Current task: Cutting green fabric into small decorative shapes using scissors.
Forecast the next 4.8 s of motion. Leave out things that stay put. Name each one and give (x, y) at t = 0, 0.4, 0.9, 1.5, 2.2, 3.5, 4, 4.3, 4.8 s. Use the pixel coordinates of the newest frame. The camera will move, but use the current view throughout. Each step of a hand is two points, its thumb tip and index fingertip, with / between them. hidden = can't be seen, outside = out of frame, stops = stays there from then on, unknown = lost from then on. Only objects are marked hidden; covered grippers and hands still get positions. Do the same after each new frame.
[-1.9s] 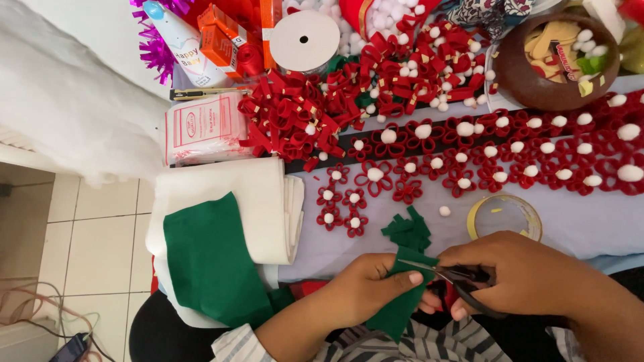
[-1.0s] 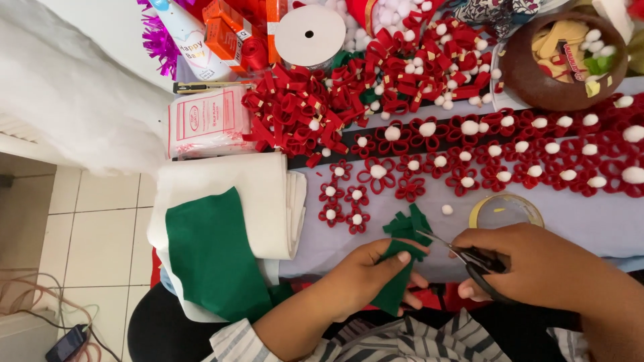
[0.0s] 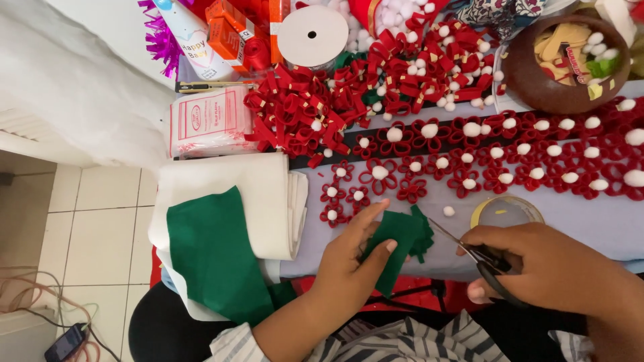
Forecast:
black-handled scissors: (475, 255) (463, 269) (466, 267) (464, 266) (457, 269) (464, 266) stops
small green felt piece: (393, 249) (405, 263) (407, 273) (406, 273) (415, 283) (406, 272) stops
left hand: (390, 244)/(386, 202) (405, 254)/(400, 238) (402, 250)/(375, 271) (401, 250)/(374, 271) (412, 260)/(388, 281) (406, 256)/(414, 272) (407, 257)/(417, 270) stops
right hand: (464, 286)/(460, 257) (454, 303)/(454, 275) (464, 304)/(456, 276) (466, 301)/(453, 269) (459, 309)/(455, 282) (457, 302)/(457, 279) (459, 304)/(453, 275) (459, 303)/(454, 277) (464, 297)/(452, 269)

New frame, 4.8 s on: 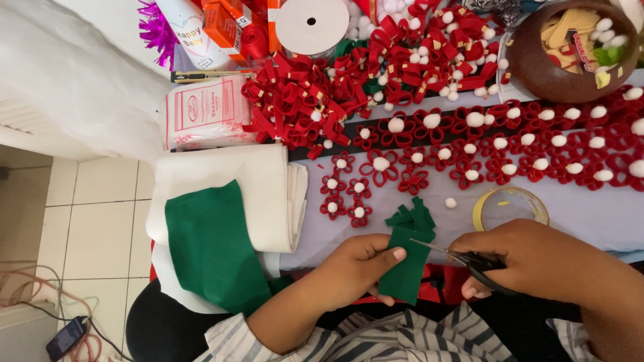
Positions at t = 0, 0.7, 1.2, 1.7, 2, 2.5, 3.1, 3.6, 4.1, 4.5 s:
small green felt piece: (404, 264) (416, 276) (409, 260) (411, 264) (410, 263) (412, 271) (417, 279) (404, 252) (407, 262) (388, 228)
left hand: (404, 250)/(416, 260) (416, 262)/(421, 278) (410, 257)/(404, 265) (413, 263)/(421, 268) (412, 262)/(420, 265) (416, 270)/(408, 278) (423, 277)/(427, 281) (406, 252)/(405, 258) (411, 262)/(406, 266) (369, 233)/(395, 229)
right hand: (464, 291)/(451, 262) (455, 301)/(458, 279) (461, 292)/(467, 262) (456, 305)/(462, 279) (462, 297)/(455, 271) (463, 308)/(456, 277) (453, 305)/(456, 281) (459, 295)/(472, 266) (452, 278)/(459, 246) (437, 280)/(443, 252)

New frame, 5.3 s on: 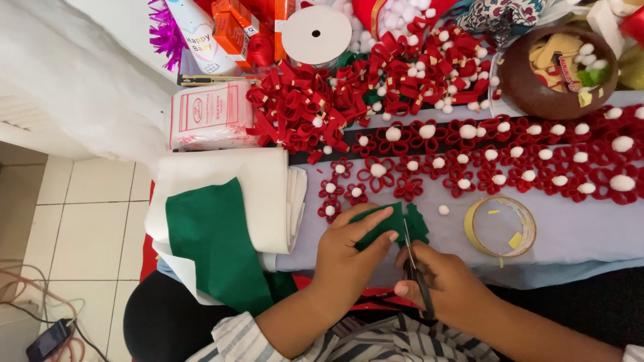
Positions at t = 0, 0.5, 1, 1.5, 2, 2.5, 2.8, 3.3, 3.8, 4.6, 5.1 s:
black-handled scissors: (413, 262) (413, 262) (414, 260) (418, 255) (431, 251) (414, 269) (415, 268) (412, 265) (417, 262) (422, 257) (417, 263)
small green felt piece: (379, 226) (381, 228) (383, 229) (391, 238) (381, 230) (384, 227) (386, 229) (386, 229) (391, 236) (379, 222) (387, 222)
left hand: (391, 235)/(391, 211) (393, 238)/(392, 211) (395, 239)/(394, 212) (405, 249)/(406, 223) (393, 240)/(394, 213) (392, 239)/(392, 208) (394, 241)/(393, 209) (394, 241)/(393, 207) (400, 248)/(398, 208) (393, 234)/(389, 231) (384, 241)/(392, 203)
right hand: (394, 281)/(398, 270) (390, 283)/(401, 270) (393, 276)/(403, 267) (395, 278)/(408, 266) (407, 264)/(417, 259) (391, 288)/(412, 278) (392, 286)/(410, 280) (392, 288)/(416, 281) (395, 282)/(413, 274) (398, 275)/(411, 266) (396, 285)/(412, 273)

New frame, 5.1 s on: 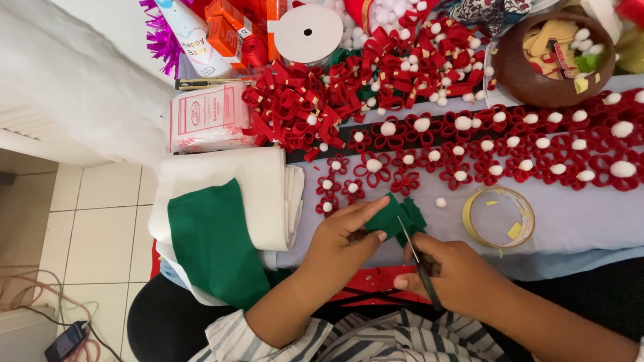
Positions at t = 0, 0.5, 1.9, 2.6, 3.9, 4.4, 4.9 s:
small green felt piece: (382, 217) (385, 222) (390, 231) (385, 221) (391, 232) (391, 230) (389, 227)
left hand: (380, 236)/(387, 198) (382, 239)/(391, 199) (388, 248)/(393, 201) (383, 238)/(392, 206) (393, 252)/(395, 205) (392, 249)/(388, 194) (388, 238)/(393, 218)

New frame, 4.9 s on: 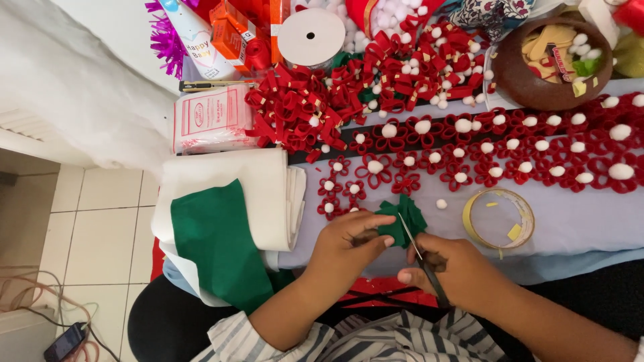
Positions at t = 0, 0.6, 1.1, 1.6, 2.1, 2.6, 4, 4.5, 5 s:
black-handled scissors: (419, 254) (420, 250) (411, 264) (410, 263) (410, 261) (413, 258) (416, 257) (410, 265) (410, 260)
small green felt piece: (390, 229) (400, 240) (381, 216) (389, 224) (387, 221) (391, 228) (385, 215) (389, 224) (388, 224)
left hand: (389, 240)/(394, 220) (398, 256)/(406, 235) (382, 235)/(379, 207) (390, 241)/(387, 210) (382, 234)/(384, 204) (388, 243)/(384, 198) (382, 229)/(383, 209) (390, 236)/(391, 211) (390, 236)/(390, 210)
right hand: (398, 275)/(414, 270) (402, 269)/(405, 258) (390, 288)/(408, 275) (390, 284)/(410, 277) (390, 284)/(413, 275) (393, 282)/(409, 270) (394, 277)/(412, 267) (389, 286)/(414, 274) (389, 284)/(419, 274)

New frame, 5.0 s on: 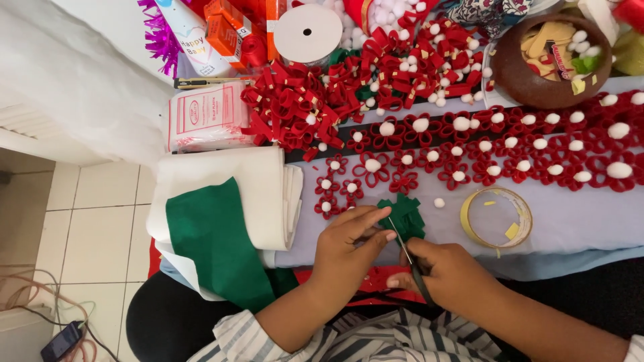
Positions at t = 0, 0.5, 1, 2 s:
black-handled scissors: (409, 258) (408, 259) (409, 260) (630, 251)
small green felt piece: (387, 223) (383, 218) (393, 236) hidden
left hand: (389, 235)/(389, 209) (379, 223)/(378, 201) (391, 235)/(375, 188) (350, 215)/(359, 199)
right hand: (388, 283)/(418, 273) (386, 284)/(416, 271) (390, 282)/(391, 243) (586, 267)/(633, 216)

